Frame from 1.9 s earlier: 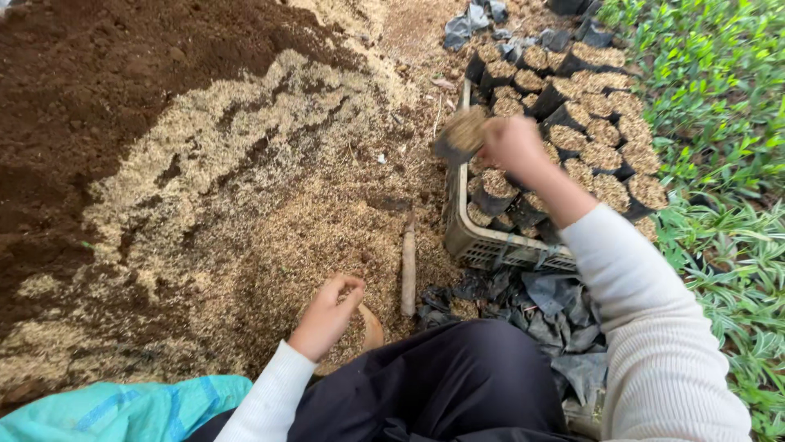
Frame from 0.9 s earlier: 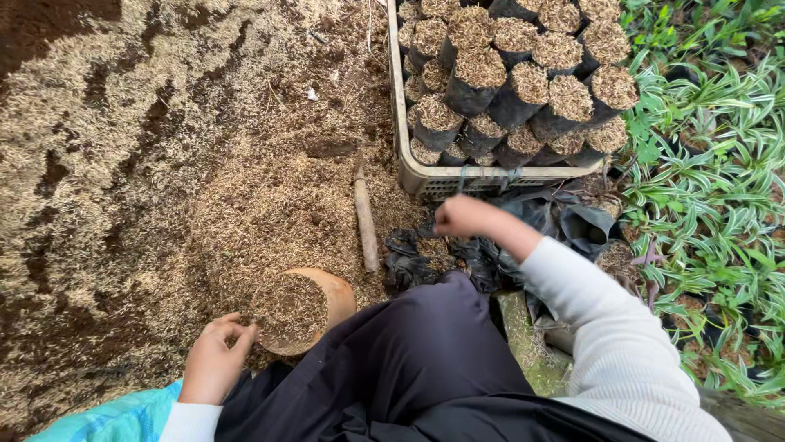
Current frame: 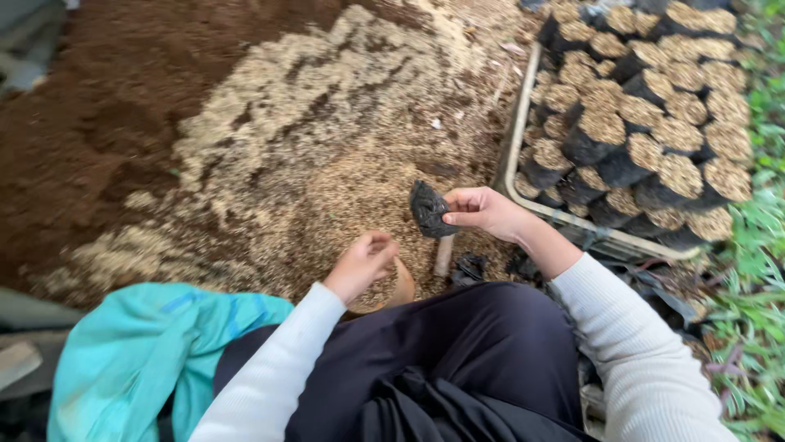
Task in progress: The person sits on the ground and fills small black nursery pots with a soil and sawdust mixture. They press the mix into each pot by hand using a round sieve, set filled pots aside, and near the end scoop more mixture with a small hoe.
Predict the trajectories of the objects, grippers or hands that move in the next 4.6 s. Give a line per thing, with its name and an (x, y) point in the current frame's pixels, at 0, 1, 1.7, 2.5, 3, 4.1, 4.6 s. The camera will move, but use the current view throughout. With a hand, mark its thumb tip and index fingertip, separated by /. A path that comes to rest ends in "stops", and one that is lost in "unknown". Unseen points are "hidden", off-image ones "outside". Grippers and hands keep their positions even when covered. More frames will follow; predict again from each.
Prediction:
small black nursery pot: (430, 210) (347, 238) (312, 266) (297, 256) (289, 257) (361, 291) (358, 278)
left hand: (395, 245)/(392, 238) (337, 230)/(334, 227) (295, 254)/(296, 256) (288, 277)/(279, 251) (274, 271)/(273, 257) (347, 288)/(348, 280) (346, 290)/(350, 266)
right hand: (448, 220)/(441, 215) (349, 230)/(353, 222) (325, 285)/(330, 270) (311, 249)/(298, 224) (303, 256)/(296, 234) (361, 238)/(359, 224) (368, 253)/(361, 248)

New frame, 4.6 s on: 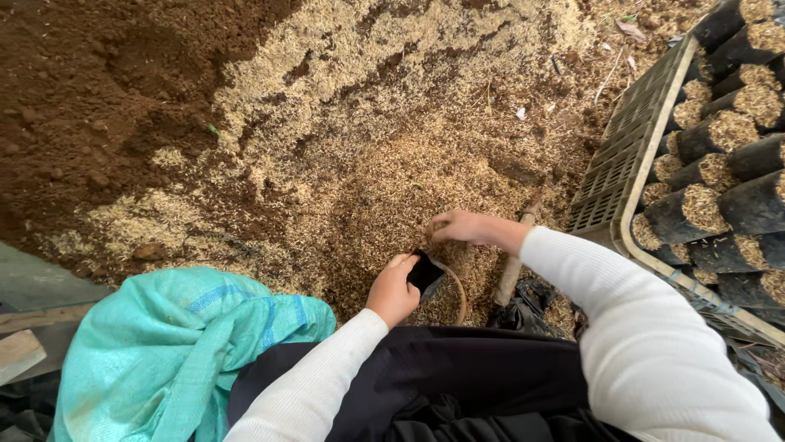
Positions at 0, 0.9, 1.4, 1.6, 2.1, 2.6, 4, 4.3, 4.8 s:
right hand: (431, 240)/(422, 231) (446, 207)/(454, 187) (437, 254)/(431, 245) (425, 238)/(417, 235) (427, 266)/(423, 265) (407, 231)/(410, 200) (448, 272)/(434, 261) (456, 275)/(441, 272) (439, 289)/(427, 285)

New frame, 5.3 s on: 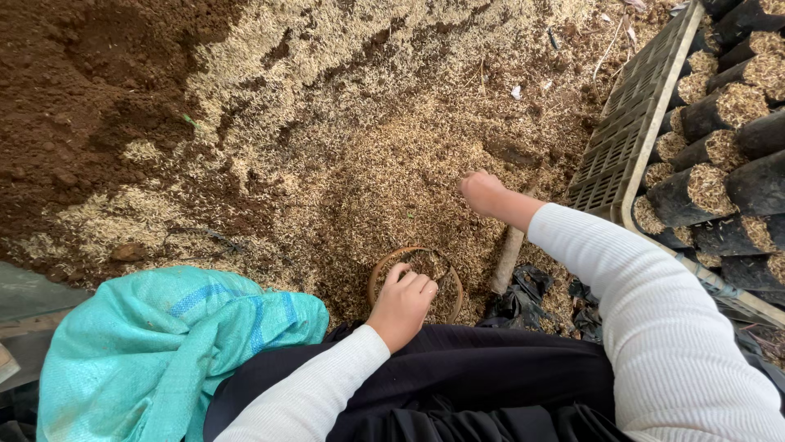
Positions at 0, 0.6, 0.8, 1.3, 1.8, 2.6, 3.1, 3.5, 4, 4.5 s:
small black nursery pot: (426, 270) (427, 270) (423, 271) (415, 270) (421, 274) (419, 278) (417, 274) (411, 282) (414, 285) (414, 288)
left hand: (425, 295)/(430, 290) (410, 263)/(416, 251) (401, 272)/(411, 259) (395, 269)/(399, 257) (399, 278)/(407, 260) (426, 287)/(421, 281) (401, 261)/(392, 255) (399, 267)/(390, 268) (401, 278)/(411, 286) (396, 276)/(391, 281)
right hand: (476, 193)/(465, 196) (406, 244)/(403, 225) (428, 242)/(416, 230) (425, 268)/(405, 248) (436, 257)/(430, 269) (397, 225)/(383, 208) (401, 269)/(403, 259) (440, 284)/(414, 277) (433, 291)/(415, 286) (427, 284)/(406, 281)

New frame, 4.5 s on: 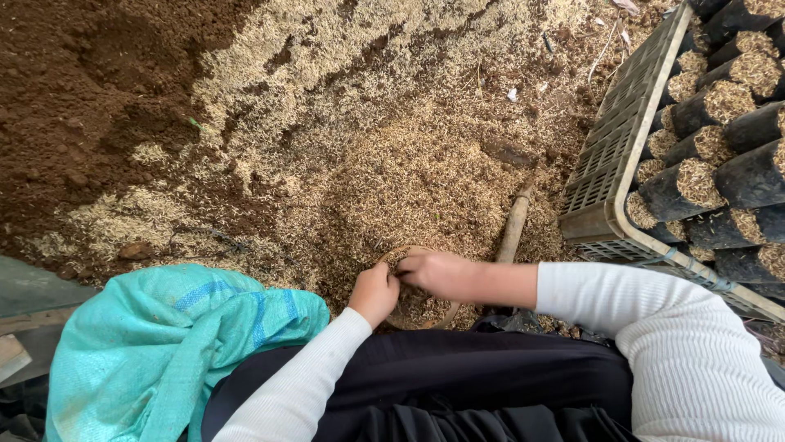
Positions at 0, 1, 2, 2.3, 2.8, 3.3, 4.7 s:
left hand: (394, 275)/(389, 280) (419, 294)/(426, 308) (407, 284)/(418, 298) (410, 291)/(415, 306) (411, 287)/(420, 294) (406, 278)/(408, 287) (408, 272)/(400, 276)
right hand: (424, 281)/(404, 279) (424, 264)/(407, 257) (429, 273)/(412, 271) (420, 273)/(407, 268) (428, 269)/(418, 261) (439, 251)/(434, 249) (441, 264)/(417, 258)

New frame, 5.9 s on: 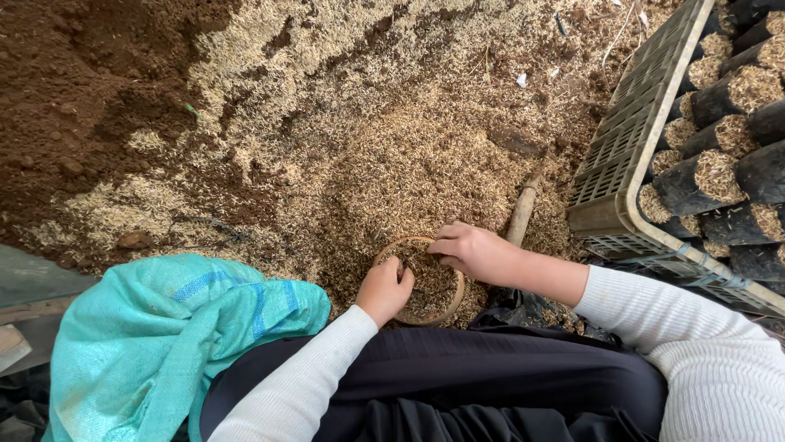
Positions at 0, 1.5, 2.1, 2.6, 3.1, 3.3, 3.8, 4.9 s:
left hand: (411, 270)/(397, 279) (410, 265)/(395, 270) (408, 267)/(400, 274) (407, 269)/(400, 278) (407, 267)/(393, 277) (411, 263)/(398, 268) (404, 271)/(396, 286) (409, 289)/(416, 295)
right hand: (443, 263)/(431, 249) (419, 233)/(415, 227) (433, 280)/(412, 269) (442, 299)/(422, 287) (436, 275)/(418, 267) (441, 290)/(417, 278) (441, 228)/(407, 226) (443, 277)/(418, 273)

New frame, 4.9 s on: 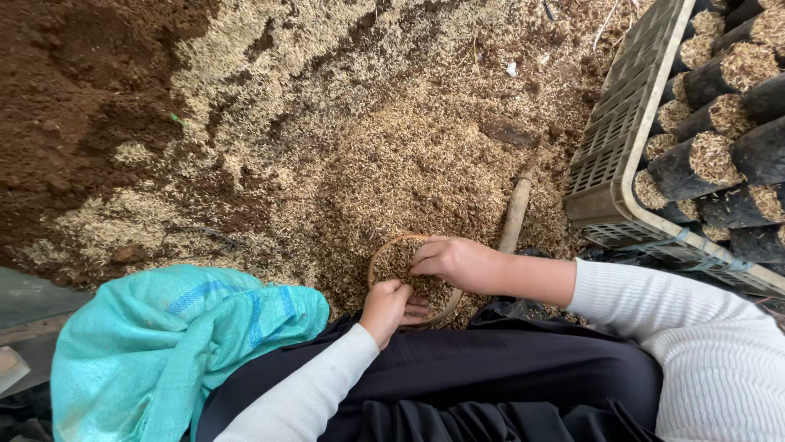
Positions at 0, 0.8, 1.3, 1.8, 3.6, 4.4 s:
small black nursery pot: (410, 274) (405, 267) (408, 266) (424, 254) hidden outside
left hand: (408, 288)/(416, 294) (402, 285)/(411, 288) (399, 285)/(403, 293) (403, 260)/(401, 274) (366, 278)/(360, 281) (410, 252)/(400, 247)
right hand: (440, 275)/(415, 272) (428, 281)/(402, 272) (422, 280)/(408, 273) (435, 241)/(437, 243) unknown

